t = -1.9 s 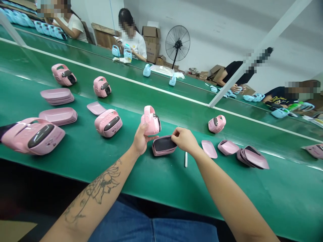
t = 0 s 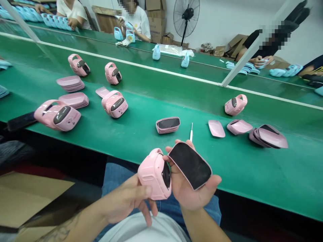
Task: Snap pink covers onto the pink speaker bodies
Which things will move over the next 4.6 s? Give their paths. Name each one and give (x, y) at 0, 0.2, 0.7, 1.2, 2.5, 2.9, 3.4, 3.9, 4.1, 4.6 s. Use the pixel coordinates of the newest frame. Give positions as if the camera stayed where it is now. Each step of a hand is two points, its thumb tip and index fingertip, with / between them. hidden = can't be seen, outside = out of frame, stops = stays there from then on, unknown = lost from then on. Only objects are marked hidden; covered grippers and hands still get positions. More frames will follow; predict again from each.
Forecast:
pink speaker body with handle: (154, 175) (152, 174) (155, 171) (153, 173) (152, 173) (153, 172) (157, 166) (157, 167) (156, 168) (160, 155)
pink cover with black lining: (190, 165) (189, 166) (167, 173) (164, 176) (162, 178) (163, 177) (166, 169) (165, 176) (164, 177) (167, 163)
left hand: (153, 183)/(166, 180) (157, 176)/(161, 162) (163, 166)/(164, 160) (161, 172)/(160, 154) (163, 178)/(161, 155) (165, 177)/(162, 156) (169, 167)/(168, 154) (172, 171)/(165, 151) (171, 173)/(164, 152) (158, 178)/(155, 139)
right hand: (219, 174)/(188, 144) (217, 176)/(187, 148) (154, 204)/(172, 153) (153, 209)/(169, 156) (154, 206)/(167, 160) (155, 202)/(168, 158) (157, 197)/(170, 150) (158, 194)/(167, 158) (159, 193)/(167, 159) (184, 161)/(160, 152)

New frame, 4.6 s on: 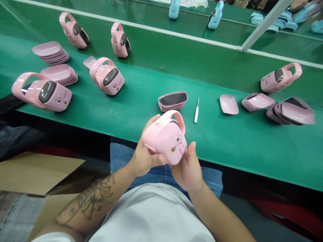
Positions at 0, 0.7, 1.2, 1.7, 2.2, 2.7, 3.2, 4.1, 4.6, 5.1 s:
pink speaker body with handle: (164, 136) (174, 144) (178, 148) (176, 147) (175, 138) (183, 138) (182, 138) (181, 141) (182, 144) (179, 145)
pink cover with black lining: (172, 144) (170, 157) (173, 162) (170, 158) (169, 149) (175, 143) (174, 143) (172, 146) (173, 150) (172, 154)
left hand: (162, 160)/(157, 118) (169, 154)/(171, 127) (174, 157)/(170, 127) (173, 157)/(172, 128) (181, 154)/(174, 122) (182, 155)/(181, 120) (176, 151)/(177, 125) (177, 151)/(175, 124) (175, 147)/(182, 126) (173, 154)/(176, 129)
right hand: (191, 142)/(163, 133) (186, 155)/(178, 132) (197, 151)/(185, 134) (190, 153)/(193, 133) (177, 153)/(186, 131) (187, 148)/(194, 130) (182, 149)/(189, 134) (180, 152)/(188, 142) (181, 155)/(188, 145) (176, 154)/(183, 140)

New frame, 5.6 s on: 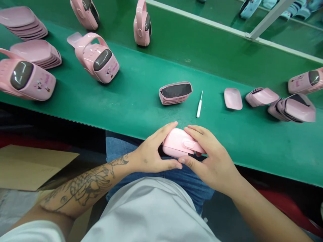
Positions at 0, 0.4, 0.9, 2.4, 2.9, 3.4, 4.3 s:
pink speaker body with handle: (181, 143) (181, 144) (179, 142) (163, 135) (166, 125) (170, 130) (192, 135)
pink cover with black lining: (174, 153) (174, 153) (173, 152) (165, 146) (168, 134) (173, 138) (189, 145)
right hand: (178, 158)/(183, 130) (180, 156)/(185, 131) (179, 154)/(183, 130) (174, 149)/(177, 117) (175, 144)/(180, 109) (179, 142)/(184, 115) (197, 145)/(210, 121)

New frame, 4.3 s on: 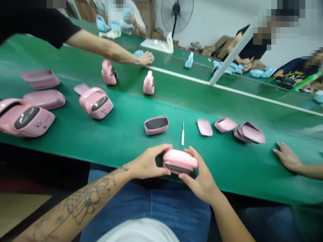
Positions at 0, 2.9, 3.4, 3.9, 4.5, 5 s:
pink speaker body with handle: (180, 161) hidden (207, 98) stops
pink cover with black lining: (178, 171) hidden (202, 101) stops
pink speaker body with handle: (149, 83) (149, 83) (149, 83) (151, 98) (159, 151) (145, 177)
pink cover with black lining: (156, 123) hidden (195, 119) (199, 107) (195, 128) (164, 172)

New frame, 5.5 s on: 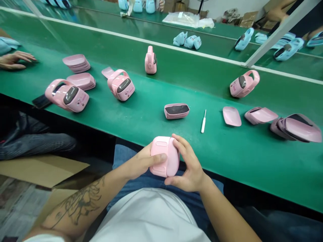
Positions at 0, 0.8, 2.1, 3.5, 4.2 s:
pink speaker body with handle: (161, 156) (161, 156) (165, 157) (166, 156) (175, 144)
pink cover with black lining: (173, 157) (171, 160) (174, 162) (173, 165) (173, 154)
left hand: (168, 155)/(172, 144) (173, 161)/(179, 144) (178, 163)/(175, 144) (179, 161)/(173, 140) (167, 157)/(167, 129)
right hand: (165, 187)/(175, 141) (162, 186)/(173, 145) (164, 189)/(179, 147) (164, 180)/(176, 153) (192, 148)/(183, 137)

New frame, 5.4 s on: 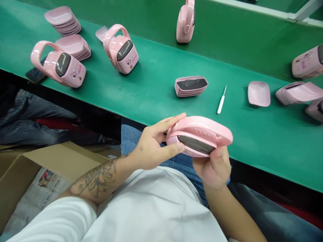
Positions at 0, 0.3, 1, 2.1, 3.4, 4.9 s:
pink speaker body with handle: (198, 136) (184, 133) (195, 131) (192, 116) (194, 117) (218, 129)
pink cover with black lining: (189, 150) (174, 141) (187, 140) (185, 128) (196, 128) (213, 138)
left hand: (186, 149)/(184, 116) (185, 150)/(184, 118) (195, 153)/(195, 113) (174, 122)/(173, 96) (195, 132)/(198, 105) (207, 139)/(216, 113)
right hand: (214, 148)/(206, 126) (188, 149)/(207, 121) (192, 143)/(207, 128) (190, 135)/(206, 110) (195, 134)/(205, 105) (213, 140)/(229, 121)

